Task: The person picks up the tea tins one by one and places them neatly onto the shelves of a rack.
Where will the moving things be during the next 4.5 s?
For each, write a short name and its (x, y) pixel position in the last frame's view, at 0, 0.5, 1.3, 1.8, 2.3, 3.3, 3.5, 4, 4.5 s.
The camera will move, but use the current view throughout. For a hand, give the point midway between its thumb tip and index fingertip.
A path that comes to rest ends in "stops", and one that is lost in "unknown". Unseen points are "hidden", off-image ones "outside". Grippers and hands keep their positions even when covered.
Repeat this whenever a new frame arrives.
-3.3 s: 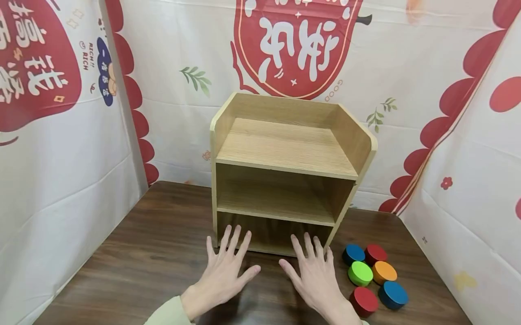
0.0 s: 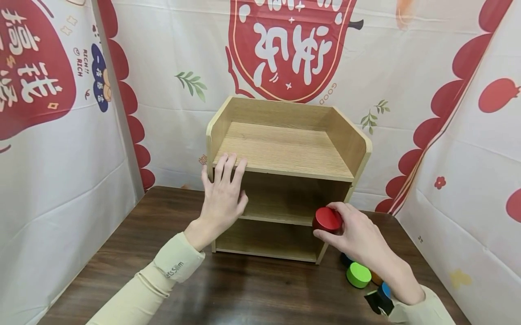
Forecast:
red round tea tin: (327, 221) (318, 197) (284, 161) (271, 151) stops
right hand: (330, 221) (317, 197) (287, 161) (274, 152) (272, 148) (303, 155) (320, 164) (346, 201) (357, 234)

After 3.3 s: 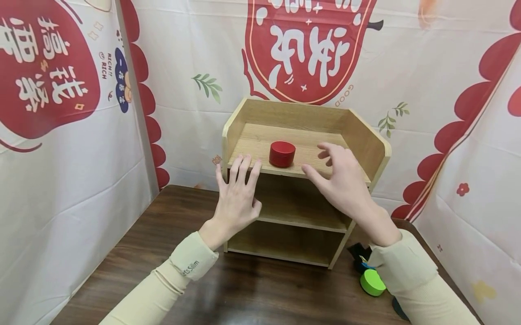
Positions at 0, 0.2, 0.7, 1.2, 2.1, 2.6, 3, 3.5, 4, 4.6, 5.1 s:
green round tea tin: (373, 283) (373, 283) (373, 283) (373, 283) (371, 278) (370, 277) (368, 275) (363, 262) (361, 242) (356, 224) (344, 198)
right hand: (319, 158) (336, 168) (362, 205) (373, 240) (380, 283) (381, 281) (376, 278) (372, 262) (368, 243) (364, 225) (351, 199)

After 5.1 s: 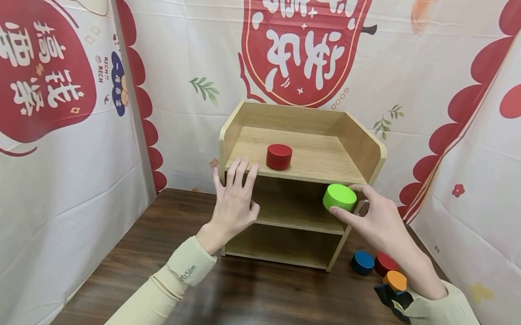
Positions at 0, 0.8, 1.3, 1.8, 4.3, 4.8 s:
green round tea tin: (339, 199) (323, 164) stops
right hand: (348, 200) (333, 164) stops

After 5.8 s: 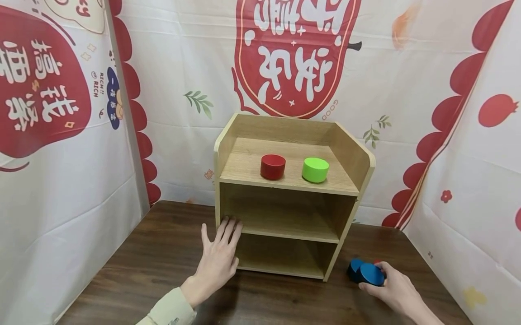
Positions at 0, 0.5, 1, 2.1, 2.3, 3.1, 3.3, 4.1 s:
blue round tea tin: (370, 275) (344, 262) (319, 248) (271, 216) (266, 215) (261, 215) stops
right hand: (375, 276) (348, 263) (322, 248) (275, 216) (271, 215) (266, 215) (267, 216) (309, 238)

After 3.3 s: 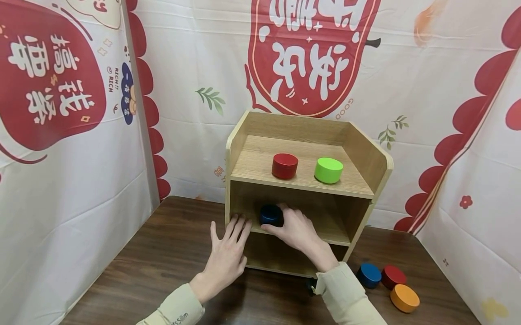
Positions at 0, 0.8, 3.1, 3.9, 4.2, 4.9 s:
orange round tea tin: (405, 298) (405, 298) hidden (385, 272) (374, 267) (340, 247)
right hand: (278, 216) (320, 240) unknown

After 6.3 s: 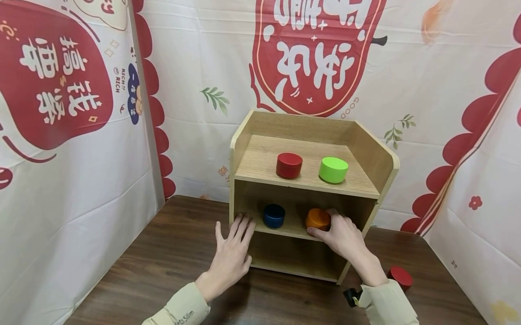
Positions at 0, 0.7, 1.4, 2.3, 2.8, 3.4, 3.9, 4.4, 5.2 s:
red round tea tin: (400, 278) (400, 278) hidden (398, 277) (398, 276) (401, 271) (391, 261) (373, 266) (347, 270)
right hand: (326, 223) (328, 223) (368, 260) (406, 277) (407, 279) (408, 269) (396, 260) (378, 266) (351, 270)

